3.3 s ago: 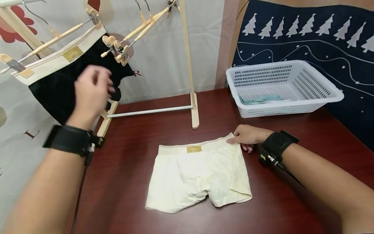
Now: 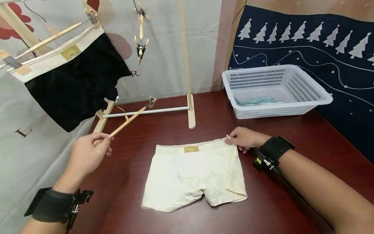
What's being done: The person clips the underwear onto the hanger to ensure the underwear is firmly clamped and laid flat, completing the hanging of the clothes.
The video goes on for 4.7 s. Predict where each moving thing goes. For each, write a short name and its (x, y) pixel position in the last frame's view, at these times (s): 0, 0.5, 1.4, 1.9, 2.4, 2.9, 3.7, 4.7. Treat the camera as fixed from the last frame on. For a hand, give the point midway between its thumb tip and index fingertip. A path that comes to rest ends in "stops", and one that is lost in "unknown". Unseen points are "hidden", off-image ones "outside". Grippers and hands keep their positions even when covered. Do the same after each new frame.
cream boxer shorts: (194, 174) (194, 178) (194, 178) (194, 178) (199, 186) (203, 182) stops
wooden clip hanger: (127, 122) (167, 137) (196, 136) stops
left hand: (110, 138) (147, 149) (171, 135) (188, 137) (233, 176) (242, 163) (225, 148) (227, 145)
right hand: (233, 145) (230, 139) (230, 134) stops

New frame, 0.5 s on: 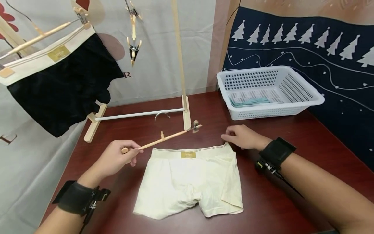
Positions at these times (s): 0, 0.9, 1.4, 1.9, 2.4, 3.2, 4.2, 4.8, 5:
cream boxer shorts: (190, 181) (190, 181) (190, 181) (196, 189) (200, 184) (198, 182) stops
wooden clip hanger: (162, 140) (192, 138) stops
left hand: (142, 152) (166, 137) (183, 139) (230, 178) (238, 164) (221, 150) (223, 147) stops
right hand: (226, 141) (226, 135) (225, 135) (224, 136) (225, 134) (225, 134) (225, 133) (225, 135) (225, 137)

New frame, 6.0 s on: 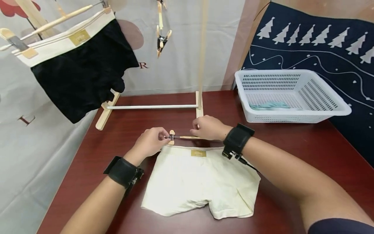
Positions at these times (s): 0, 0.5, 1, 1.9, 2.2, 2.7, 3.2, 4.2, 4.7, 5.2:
cream boxer shorts: (200, 180) (197, 182) (198, 180) (198, 180) (198, 180) (197, 179) (197, 180) (203, 183) (172, 173) (108, 81)
wooden clip hanger: (196, 138) (200, 138) (202, 136) (203, 136) (202, 136) (202, 137) (202, 140) (203, 142) (169, 130) (94, 40)
left hand: (170, 140) (165, 148) (167, 148) (166, 145) (167, 144) (167, 140) (171, 140) (186, 147) (150, 138) (67, 62)
right hand: (197, 133) (176, 139) (174, 134) (173, 130) (173, 131) (171, 132) (170, 136) (200, 47) stops

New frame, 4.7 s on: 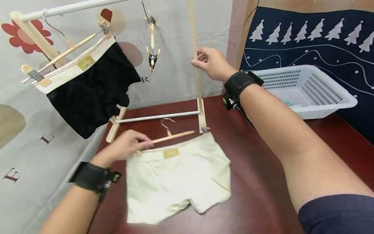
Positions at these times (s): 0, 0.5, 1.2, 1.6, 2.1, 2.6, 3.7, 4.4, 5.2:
cream boxer shorts: (176, 179) (110, 98) (109, 88) (109, 86) (103, 88) stops
teal boxer shorts: (288, 102) (288, 102) (288, 102) (288, 102) (288, 102) (254, 107) (242, 89) (221, 116) (195, 129)
wooden clip hanger: (170, 137) (95, 64) (93, 47) (93, 46) (88, 46) stops
left hand: (152, 146) (73, 85) (74, 54) (75, 52) (145, 104) (202, 143) (201, 130) (195, 112) (168, 101)
right hand: (194, 56) (194, 55) (194, 56) (194, 56) (240, 70) (258, 111) (248, 74) (212, 108) (215, 123)

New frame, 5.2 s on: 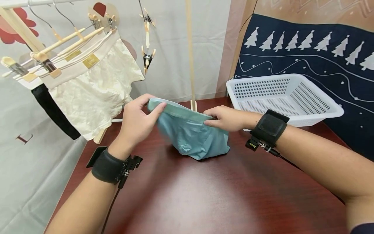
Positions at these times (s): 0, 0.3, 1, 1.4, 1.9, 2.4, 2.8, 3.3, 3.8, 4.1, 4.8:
teal boxer shorts: (192, 133) (182, 134) (187, 162) (192, 173) (193, 171) (194, 171) (194, 174) (195, 173) (195, 182) (194, 194) (194, 178)
left hand: (164, 103) (154, 102) (139, 137) (149, 144) (155, 143) (156, 149) (157, 157) (151, 159) (124, 163) (132, 159) (153, 153)
right hand: (209, 126) (213, 131) (229, 161) (229, 151) (225, 147) (230, 147) (229, 152) (236, 164) (248, 171) (240, 165) (230, 145)

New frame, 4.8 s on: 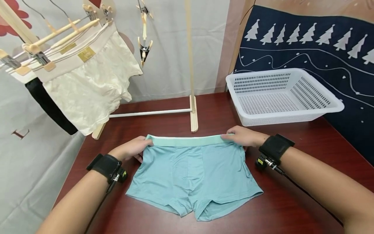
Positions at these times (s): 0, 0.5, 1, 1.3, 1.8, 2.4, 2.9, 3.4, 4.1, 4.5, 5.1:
wooden clip hanger: (144, 29) (144, 29) (144, 29) (144, 29) (144, 29) (146, 24) (127, 35) (151, 119) (186, 150) (188, 132) (185, 120)
left hand: (151, 149) (147, 145) (164, 146) (161, 145) (136, 57) (149, 37) (122, 66) (135, 143) (165, 168) (157, 131) (156, 119)
right hand: (229, 141) (225, 136) (222, 146) (226, 146) (227, 146) (226, 146) (226, 145) (227, 148) (216, 133) (225, 125) (220, 120)

